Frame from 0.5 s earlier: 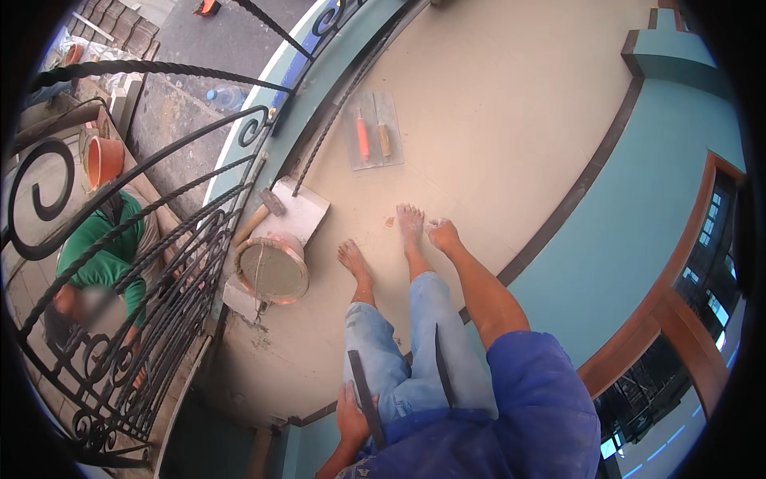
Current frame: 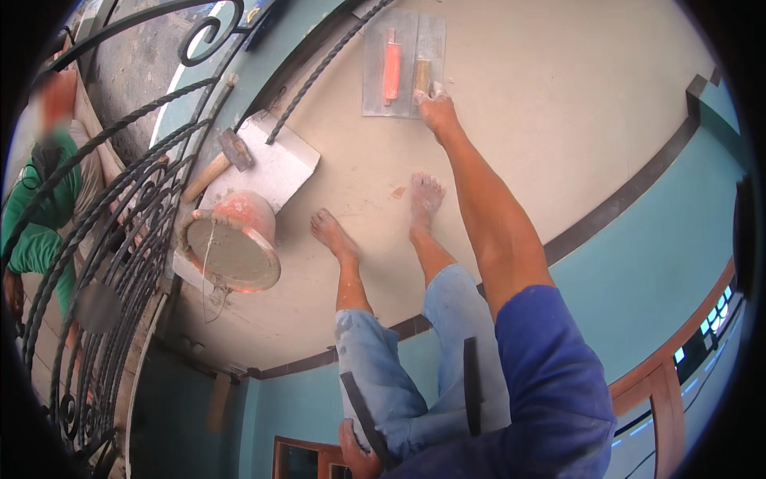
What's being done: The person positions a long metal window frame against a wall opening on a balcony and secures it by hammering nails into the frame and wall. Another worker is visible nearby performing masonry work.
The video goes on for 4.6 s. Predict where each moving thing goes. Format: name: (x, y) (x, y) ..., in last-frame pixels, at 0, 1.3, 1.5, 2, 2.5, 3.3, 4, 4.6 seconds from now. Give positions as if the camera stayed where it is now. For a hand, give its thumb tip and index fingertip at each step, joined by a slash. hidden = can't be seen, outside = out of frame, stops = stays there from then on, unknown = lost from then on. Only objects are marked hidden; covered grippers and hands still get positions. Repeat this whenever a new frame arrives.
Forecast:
steel trowel with wooden handle: (427, 67) (443, 310) (339, 416) hidden hidden hidden hidden hidden
left hand: (376, 434)/(349, 421) (386, 410)/(362, 395) (363, 403)/(350, 387) (329, 390)/(333, 380) (344, 393)/(345, 387) (294, 413)/(301, 402) (316, 410)/(313, 402) (275, 414)/(280, 405)
right hand: (417, 92)/(435, 85) (448, 293)/(458, 270) (355, 403)/(364, 362) unknown

